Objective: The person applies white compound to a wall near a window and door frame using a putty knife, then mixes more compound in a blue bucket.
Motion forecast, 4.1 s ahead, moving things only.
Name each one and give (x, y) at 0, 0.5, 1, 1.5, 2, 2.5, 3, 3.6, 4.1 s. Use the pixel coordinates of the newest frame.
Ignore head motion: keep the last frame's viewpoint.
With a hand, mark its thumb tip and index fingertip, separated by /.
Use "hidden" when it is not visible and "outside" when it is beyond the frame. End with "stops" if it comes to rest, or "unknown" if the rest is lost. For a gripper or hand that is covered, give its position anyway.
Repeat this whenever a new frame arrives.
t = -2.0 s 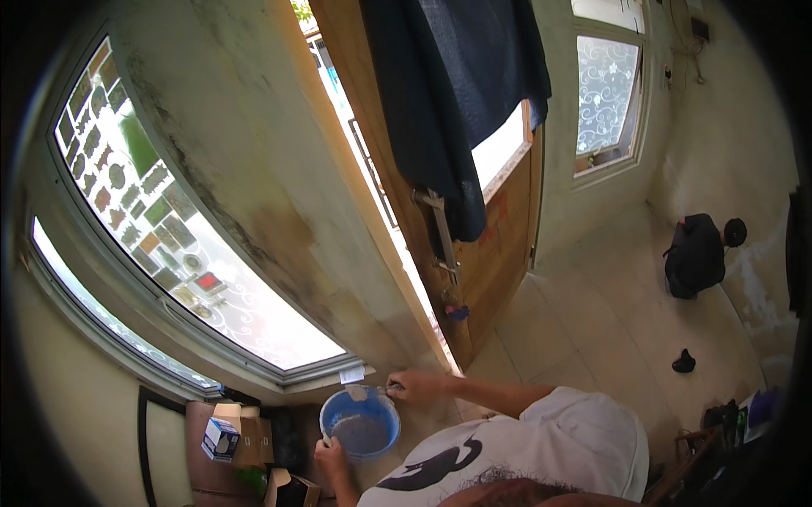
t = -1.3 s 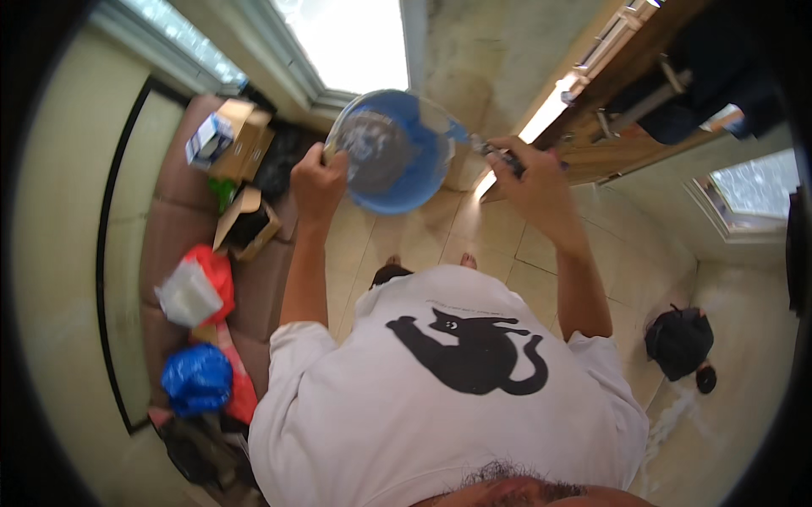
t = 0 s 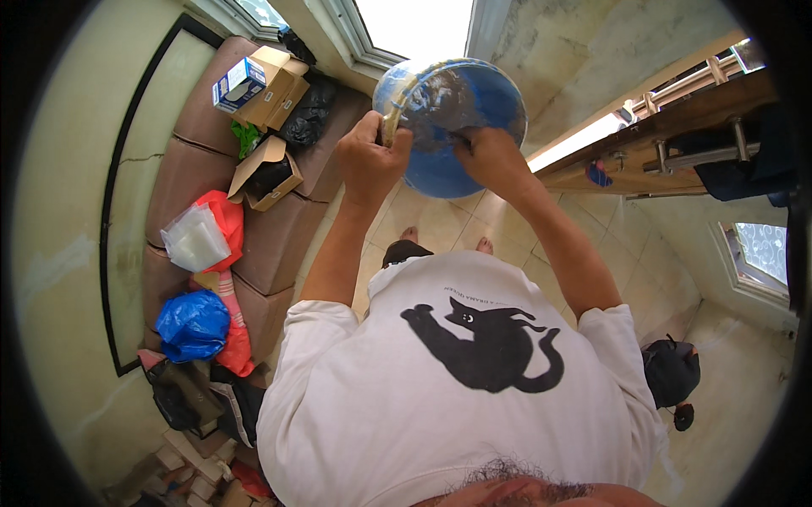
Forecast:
blue plastic bucket: (449, 127) (450, 125) (443, 121) (428, 119) (406, 138) (373, 145) (392, 135) (401, 142) (405, 135)
putty knife with blue blade: (452, 132) (450, 140) (465, 137) (496, 114) (692, 12) hidden hidden hidden hidden
left hand: (401, 127)/(383, 139) (395, 126)/(379, 140) (391, 120)/(375, 134) (378, 123)/(368, 135) (367, 149)/(365, 159) (347, 154)/(346, 163) (363, 151)/(358, 158) (369, 156)/(362, 164) (370, 150)/(363, 159)
right hand: (458, 145)/(457, 140) (449, 147)/(445, 142) (484, 133)/(478, 144) (534, 131)/(526, 138) (716, 73)/(703, 69) unknown

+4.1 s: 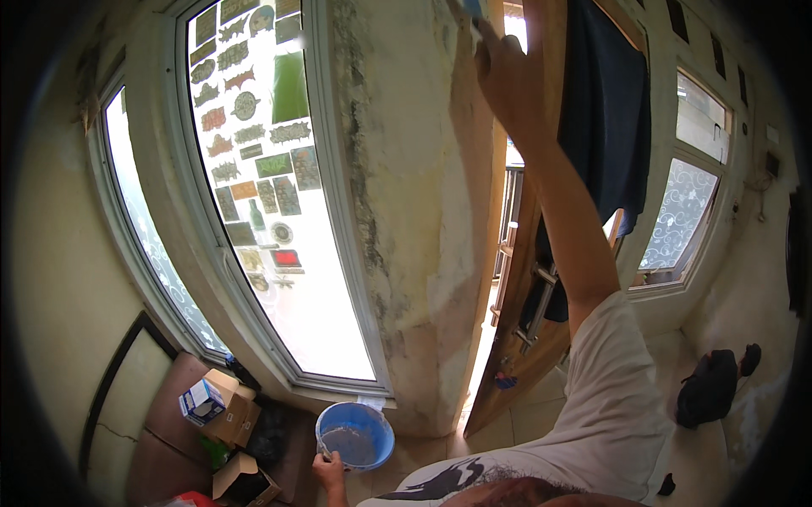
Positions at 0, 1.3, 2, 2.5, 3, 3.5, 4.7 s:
putty knife with blue blade: (477, 16) (446, 68) (454, 68) (453, 32) (481, 62) (493, 119) (502, 75)
right hand: (483, 53)/(486, 29) (450, 105)/(456, 77) (455, 103)/(461, 72) (455, 69)/(461, 40) (482, 104)/(491, 72) (494, 152)/(503, 126) (510, 94)/(502, 104)

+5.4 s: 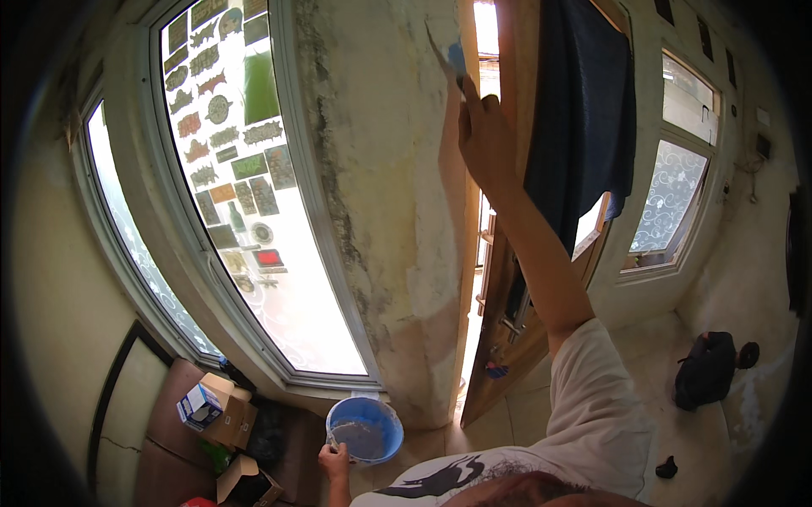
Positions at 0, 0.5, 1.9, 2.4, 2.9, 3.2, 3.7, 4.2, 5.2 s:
putty knife with blue blade: (459, 71) (462, 42) (425, 7) outside (422, 62) (428, 33) (434, 105) (434, 53) (446, 163)
right hand: (466, 105)/(469, 77) (468, 77)/(470, 49) (430, 36)/(433, 10) (425, 3)/outside (431, 102)/(431, 69) (435, 71)/(437, 38) (442, 144)/(444, 111) (441, 93)/(445, 64) (452, 196)/(457, 168)

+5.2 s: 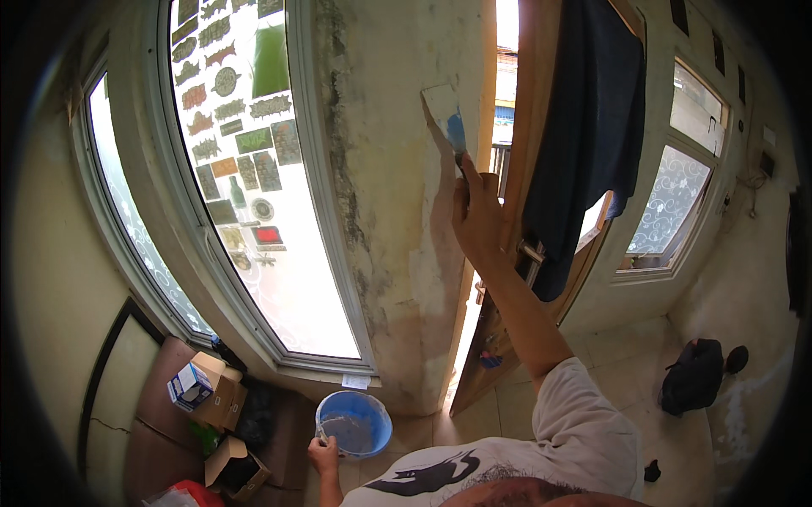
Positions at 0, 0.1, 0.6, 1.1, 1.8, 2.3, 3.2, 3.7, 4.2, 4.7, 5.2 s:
putty knife with blue blade: (458, 147) (473, 137) (468, 97) (489, 63) (480, 89) (493, 80) (481, 117) (492, 85) (478, 120) (458, 169) (451, 181)
right hand: (462, 180)/(468, 153) (473, 170)/(481, 143) (481, 116)/(473, 126) (501, 88)/(491, 96) (493, 111)/(484, 122) (495, 115)/(502, 87) (482, 154)/(487, 122) (495, 124)/(497, 94) (479, 162)/(483, 128) (460, 205)/(464, 177) (452, 213)/(458, 190)

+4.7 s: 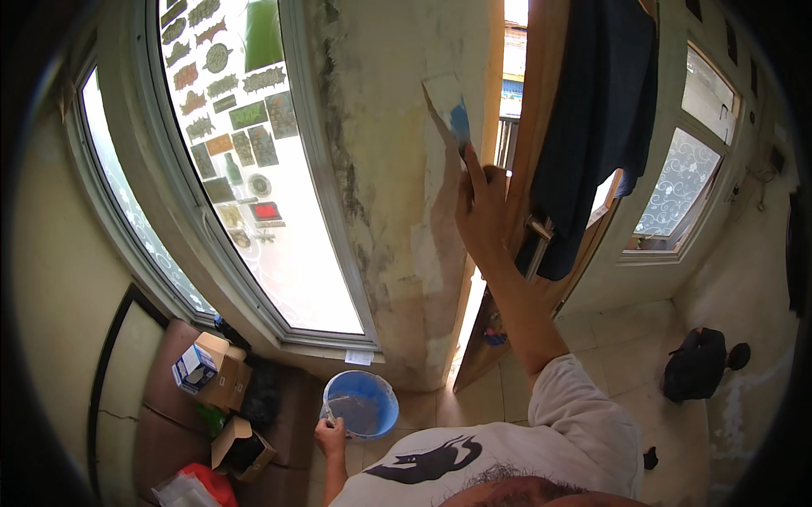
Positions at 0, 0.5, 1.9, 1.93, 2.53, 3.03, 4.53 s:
blue plastic bucket: (360, 404) (359, 401) (359, 403) (359, 403) (338, 410) (323, 413) (340, 400)
putty knife with blue blade: (463, 139) (455, 152) (468, 164) (465, 161) (425, 131) (387, 153) (453, 131)
left hand: (338, 418)/(333, 428) (336, 417)/(332, 426) (336, 417)/(331, 426) (335, 418)/(330, 427) (313, 421)/(308, 429) (298, 424)/(294, 432) (316, 412)/(311, 420)
right hand: (464, 178)/(469, 147) (456, 186)/(462, 162) (465, 196)/(468, 178) (461, 195)/(467, 175) (399, 167)/(426, 138) (365, 188)/(391, 158) (450, 174)/(454, 139)

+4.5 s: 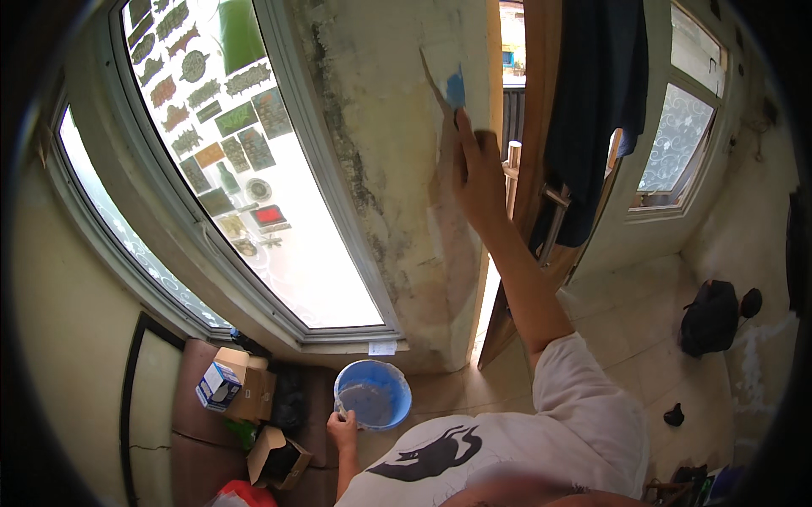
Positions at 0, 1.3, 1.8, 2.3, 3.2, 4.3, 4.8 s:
putty knife with blue blade: (458, 105) (453, 98) (479, 86) (463, 89) (456, 80) (485, 0) (466, 30)
right hand: (460, 150)/(461, 114) (460, 150)/(458, 109) (480, 134)/(484, 94) (465, 134)/(465, 98) (457, 122)/(463, 85) (482, 44)/(491, 10) (468, 72)/(476, 37)

